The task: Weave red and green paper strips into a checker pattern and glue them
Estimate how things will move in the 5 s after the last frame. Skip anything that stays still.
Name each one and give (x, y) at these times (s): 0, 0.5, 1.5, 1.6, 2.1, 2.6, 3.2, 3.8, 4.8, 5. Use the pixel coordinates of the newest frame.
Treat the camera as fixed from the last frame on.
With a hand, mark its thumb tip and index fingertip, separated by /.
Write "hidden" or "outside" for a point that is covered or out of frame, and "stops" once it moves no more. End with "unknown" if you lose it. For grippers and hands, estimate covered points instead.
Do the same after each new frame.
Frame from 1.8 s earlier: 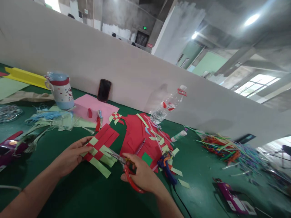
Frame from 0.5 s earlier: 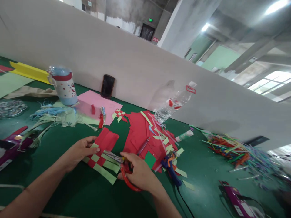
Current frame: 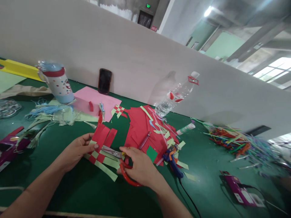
red and yellow scissors: (121, 157) (120, 156) (120, 154) (120, 153) (119, 153) (120, 153) (120, 153) (119, 154) (121, 155) (131, 151)
right hand: (118, 168)/(119, 148) (120, 166)/(119, 148) (122, 167)/(119, 147) (122, 167)/(120, 147) (121, 166)/(119, 147) (116, 167)/(118, 146) (115, 166)/(117, 147) (116, 169)/(118, 149) (119, 170)/(119, 150) (129, 161)/(130, 144)

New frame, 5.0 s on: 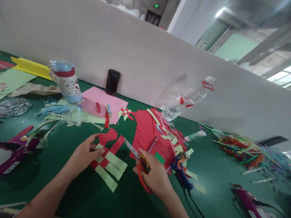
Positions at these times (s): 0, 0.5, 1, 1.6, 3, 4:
red and green woven paper: (105, 158) (100, 161) (98, 157) (101, 159) (111, 172) (111, 170)
left hand: (109, 148)/(104, 136) (103, 153)/(100, 132) (97, 154)/(88, 129) (102, 156)/(97, 138) (111, 162)/(112, 133) (112, 156)/(113, 137)
right hand: (136, 168)/(137, 149) (142, 168)/(141, 149) (130, 158)/(133, 142) (123, 155)/(127, 140) (120, 161)/(121, 159) (113, 159)/(111, 149)

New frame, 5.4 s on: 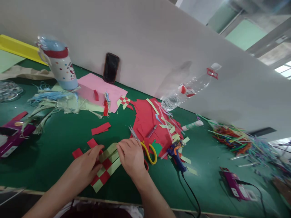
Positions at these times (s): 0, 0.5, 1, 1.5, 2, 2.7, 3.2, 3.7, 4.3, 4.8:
red and green woven paper: (103, 167) (103, 168) (104, 165) (104, 166) (104, 167) (105, 167) (105, 166) (108, 154) (115, 169) (114, 156)
left hand: (97, 161)/(102, 148) (98, 161)/(105, 153) (97, 160)/(102, 156) (100, 160)/(102, 155) (102, 158)/(108, 153) (101, 160)/(110, 150) (102, 159)/(111, 151) (102, 154)/(113, 144) (108, 163)/(111, 160) (117, 156)/(117, 154)
right hand: (118, 144)/(118, 147) (112, 165)/(109, 167) (123, 158)/(119, 155) (125, 159)/(121, 152) (120, 151)/(122, 141) (121, 153)/(118, 152) (119, 154)/(114, 151) (120, 147)/(115, 144) (127, 150)/(122, 147) (119, 159)/(123, 150)

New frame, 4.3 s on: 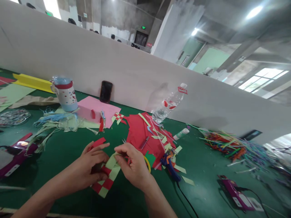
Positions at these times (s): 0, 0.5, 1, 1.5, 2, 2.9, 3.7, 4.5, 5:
red and green woven paper: (107, 176) (107, 164) (107, 160) (106, 154) (99, 156) (101, 160) (105, 173) (108, 164) (109, 160)
red and yellow scissors: (144, 159) (144, 159) (144, 159) (144, 159) (144, 159) (144, 159) (144, 159) (133, 153) (142, 157)
left hand: (101, 174)/(105, 170) (109, 164)/(110, 164) (108, 163)/(107, 164) (93, 157)/(88, 146) (100, 158)/(105, 146) (94, 160)/(84, 142) (104, 165)/(101, 170) unknown
right hand: (116, 155)/(112, 152) (111, 165)/(113, 156) (111, 162)/(111, 165) (118, 150)/(119, 154) (110, 155)/(111, 159) (113, 157)/(113, 163) (108, 168)/(107, 169) (139, 170)/(137, 154) (146, 175)/(142, 153)

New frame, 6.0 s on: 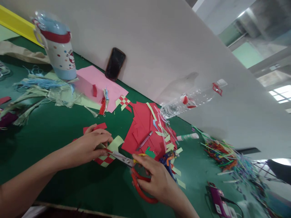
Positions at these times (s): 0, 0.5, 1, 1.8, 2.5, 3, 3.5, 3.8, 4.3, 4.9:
red and green woven paper: (105, 156) (106, 157) (106, 157) (106, 156) (99, 163) (94, 157) (92, 160) (97, 155) (94, 163) (100, 161)
red and yellow scissors: (134, 163) (133, 162) (132, 163) (132, 163) (144, 155) (144, 153) (150, 162) stops
left hand: (106, 151)/(105, 149) (105, 152)/(108, 150) (106, 152)/(107, 150) (106, 150)/(107, 149) (100, 155)/(114, 136) (87, 185)/(102, 172) (79, 190)/(94, 178) (73, 180)/(74, 158) (93, 173)/(99, 146) (99, 157)/(103, 138)
right hand: (142, 179)/(130, 155) (141, 177)/(128, 154) (139, 177)/(129, 155) (139, 181)/(128, 156) (146, 167)/(146, 149) (143, 163)/(145, 150) (101, 163)/(106, 156) (106, 159)/(107, 163) (131, 157)/(127, 150) (110, 169)/(107, 165)

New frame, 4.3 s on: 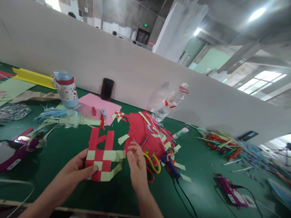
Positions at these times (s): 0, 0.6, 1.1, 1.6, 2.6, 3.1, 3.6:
red and green woven paper: (100, 162) (105, 160) (105, 151) (104, 152) (101, 166) (107, 161) (104, 164)
left hand: (100, 166)/(103, 150) (104, 157)/(105, 145) (106, 153)/(99, 137) (102, 159)/(95, 140) (108, 158)/(100, 160) (106, 162)/(100, 166) (101, 163)/(99, 164)
right hand: (127, 150)/(125, 149) (113, 161)/(111, 164) (113, 155)/(109, 152) (111, 156)/(108, 149) (114, 154)/(115, 153) (125, 152)/(124, 140) (109, 168)/(107, 164)

